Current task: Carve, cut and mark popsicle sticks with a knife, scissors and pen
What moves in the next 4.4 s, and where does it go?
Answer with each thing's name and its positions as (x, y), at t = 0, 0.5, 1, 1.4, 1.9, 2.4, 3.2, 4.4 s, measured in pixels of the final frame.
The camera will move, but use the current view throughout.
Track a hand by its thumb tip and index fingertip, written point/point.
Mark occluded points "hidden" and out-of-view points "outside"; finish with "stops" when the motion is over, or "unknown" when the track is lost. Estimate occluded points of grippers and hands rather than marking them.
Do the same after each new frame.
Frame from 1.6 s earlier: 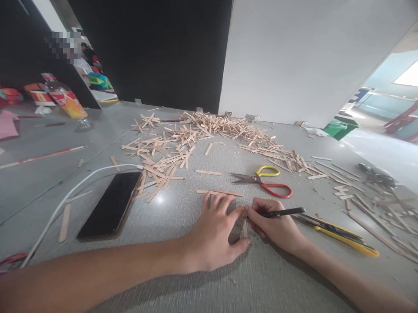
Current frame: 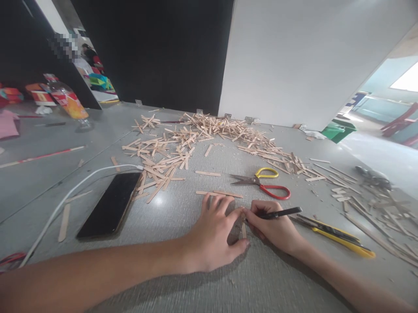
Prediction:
black pen: (277, 214) (276, 213) (279, 213) (278, 213) (278, 213) (277, 212) (287, 210) (290, 211)
wooden popsicle stick: (244, 228) (244, 228) (244, 227) (244, 227) (243, 224) (243, 223) (241, 217) (242, 216)
left hand: (248, 243)/(245, 214) (249, 243)/(245, 215) (248, 243)/(246, 212) (248, 243)/(246, 213) (247, 243)/(244, 207) (248, 243)/(244, 207) (246, 233)/(236, 220) (239, 222)/(234, 233)
right hand: (241, 209)/(256, 225) (241, 209)/(257, 226) (244, 207)/(254, 223) (244, 208)/(254, 224) (243, 207)/(255, 224) (243, 208)/(257, 225) (250, 197)/(260, 215) (252, 195)/(261, 213)

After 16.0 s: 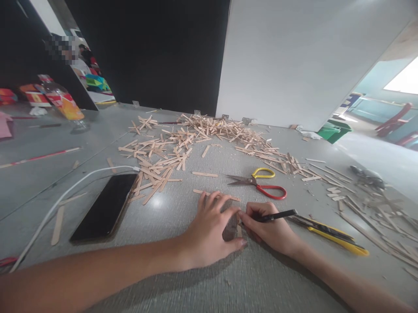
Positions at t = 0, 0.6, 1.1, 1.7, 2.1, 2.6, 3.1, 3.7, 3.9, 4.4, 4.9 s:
black pen: (271, 217) (271, 215) (271, 216) (271, 216) (279, 208) (311, 269) (297, 261) (282, 253) (249, 200) (252, 186) (252, 186)
wooden popsicle stick: (239, 228) (239, 228) (239, 228) (239, 228) (236, 217) (238, 219) (239, 221) (235, 215) (239, 215) (240, 213) (241, 228)
yellow utility knife: (329, 234) (329, 234) (329, 234) (329, 234) (329, 234) (329, 234) (329, 234) (329, 234) (329, 234) (325, 235) (288, 188)
left hand: (246, 246)/(243, 215) (246, 246)/(243, 214) (245, 245)/(243, 214) (245, 245)/(243, 214) (231, 226)/(238, 219) (221, 205)/(232, 195) (269, 266)/(275, 261) (225, 208)/(239, 205) (223, 210)/(235, 211) (224, 211)/(235, 215) (226, 213)/(235, 216)
right hand: (238, 213)/(252, 229) (238, 215)/(253, 229) (239, 214)/(255, 228) (238, 214)/(254, 228) (246, 199)/(256, 218) (250, 230)/(261, 250) (238, 296)/(249, 311) (249, 216)/(253, 226) (265, 193)/(258, 185) (316, 227)/(310, 223) (278, 175)/(281, 181)

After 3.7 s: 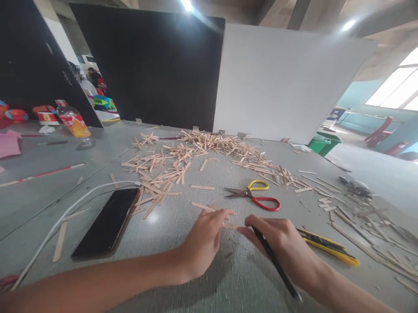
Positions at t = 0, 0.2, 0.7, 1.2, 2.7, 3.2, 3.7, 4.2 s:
black pen: (274, 262) (246, 212) (248, 198) stops
wooden popsicle stick: (232, 227) (236, 226) (237, 225) (238, 239) (243, 233) (238, 225) (244, 235) (244, 232)
yellow utility knife: (327, 246) (327, 246) (318, 246) (278, 200) (268, 209) (226, 207) (213, 208) (213, 208)
left hand: (222, 220)/(236, 217) (220, 222)/(232, 223) (222, 223)/(232, 227) (224, 226)/(232, 228) (224, 236)/(236, 235) (220, 234)/(232, 237) (220, 233)/(232, 241) (217, 226)/(233, 222)
right hand: (244, 227)/(249, 237) (259, 205)/(253, 197) (310, 238)/(303, 234) (269, 187)/(273, 193) (262, 200)/(261, 197) (244, 217)/(242, 214) (262, 207)/(253, 209) (267, 210)/(252, 196)

